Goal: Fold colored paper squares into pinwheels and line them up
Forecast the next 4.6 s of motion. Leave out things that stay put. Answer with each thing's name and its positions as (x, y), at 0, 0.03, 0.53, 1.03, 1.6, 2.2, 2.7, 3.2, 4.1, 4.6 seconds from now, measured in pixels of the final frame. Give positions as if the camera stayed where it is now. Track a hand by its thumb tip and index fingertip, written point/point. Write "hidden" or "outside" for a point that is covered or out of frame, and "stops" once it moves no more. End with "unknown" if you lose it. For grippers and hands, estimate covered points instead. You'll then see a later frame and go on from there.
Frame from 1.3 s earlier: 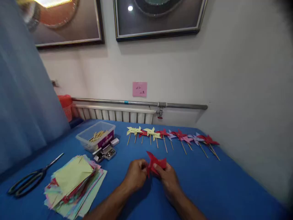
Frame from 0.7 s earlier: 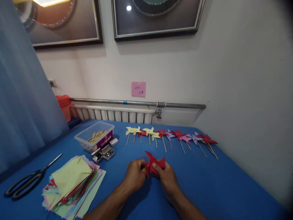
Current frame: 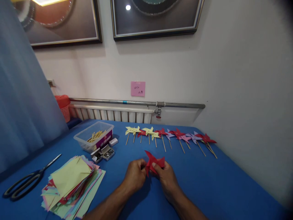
red paper pinwheel on a stick: (154, 163) (154, 163) (156, 161) (162, 157) (149, 144) (145, 129) (143, 130) stops
pale yellow pinwheel paper: (70, 175) (70, 175) (70, 175) (70, 175) (70, 175) (70, 175) (70, 175) (70, 175) (81, 170) (57, 156)
left hand: (146, 168)/(149, 172) (146, 168)/(149, 172) (146, 168)/(148, 171) (142, 167)/(144, 169) (136, 161)/(137, 163) (140, 139)/(140, 141) (142, 139)/(140, 140) (141, 167)/(142, 168) (82, 172)/(86, 167) (52, 155)/(54, 153)
right hand: (151, 162)/(153, 161) (151, 162)/(153, 161) (154, 159)/(156, 159) (160, 155)/(163, 157) (161, 153)/(161, 161) (152, 161)/(154, 169) (152, 161)/(154, 168) (151, 160)/(154, 169) stops

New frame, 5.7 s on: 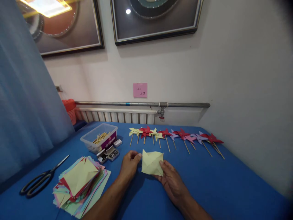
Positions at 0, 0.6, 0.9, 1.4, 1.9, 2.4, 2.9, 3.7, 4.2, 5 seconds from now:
pale yellow pinwheel paper: (152, 163) (153, 167) (153, 168) (154, 168) (155, 170) (156, 167) (155, 165) (153, 167) stops
left hand: (142, 154)/(141, 157) (149, 161)/(145, 162) (146, 161)/(144, 163) (143, 163)/(147, 164) (148, 165)/(151, 168) (150, 167)/(151, 169) (153, 164)/(150, 166) (154, 165)/(147, 167) stops
right hand: (158, 159)/(155, 159) (155, 162)/(150, 161) (154, 162)/(149, 162) (154, 162)/(150, 162) (155, 161)/(151, 163) (153, 163)/(151, 162) (153, 163)/(150, 161) (151, 165)/(148, 164) stops

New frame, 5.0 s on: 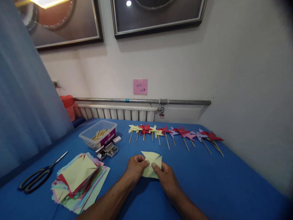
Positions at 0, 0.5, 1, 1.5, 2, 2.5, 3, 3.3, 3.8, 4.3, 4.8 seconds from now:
left hand: (151, 161)/(145, 163) (151, 163)/(146, 165) (152, 164)/(146, 166) (152, 165)/(147, 166) (152, 164)/(147, 166) (154, 164)/(147, 166) (153, 162)/(149, 166) (152, 162)/(147, 165) (152, 166)/(148, 167) (143, 160)/(142, 159) (143, 162)/(143, 161)
right hand: (151, 161)/(148, 162) (153, 160)/(153, 161) (152, 161)/(155, 164) (153, 160)/(154, 163) (152, 160)/(153, 162) (152, 161)/(154, 164) (153, 162)/(155, 162) (152, 161)/(154, 161) (152, 161)/(154, 159) (150, 165)/(146, 157) (152, 167)/(146, 163)

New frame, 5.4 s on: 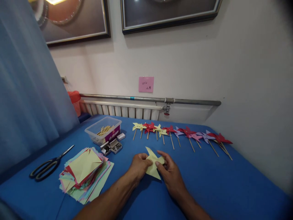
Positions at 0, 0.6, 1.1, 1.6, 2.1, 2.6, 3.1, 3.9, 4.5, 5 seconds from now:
pale yellow pinwheel paper: (154, 163) (155, 165) (154, 168) (147, 156) (150, 157) (152, 160) (153, 161) stops
left hand: (153, 163)/(150, 162) (156, 163)/(152, 163) (156, 164)/(152, 162) (146, 153)/(143, 153) (150, 155)/(147, 155) (154, 160)/(149, 159) (155, 161)/(153, 159) (156, 161)/(153, 161) (157, 161)/(152, 163) (155, 160)/(151, 161)
right hand: (156, 160)/(156, 151) (156, 159)/(158, 150) (155, 161)/(156, 151) (150, 172)/(149, 161) (152, 164)/(150, 165) (155, 159)/(157, 165) unknown

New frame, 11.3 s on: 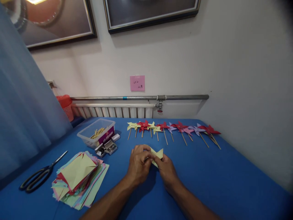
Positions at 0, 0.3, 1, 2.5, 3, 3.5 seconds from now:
left hand: (149, 157)/(155, 159) (149, 156)/(153, 157) (149, 155)/(148, 155) (152, 155)/(146, 159) stops

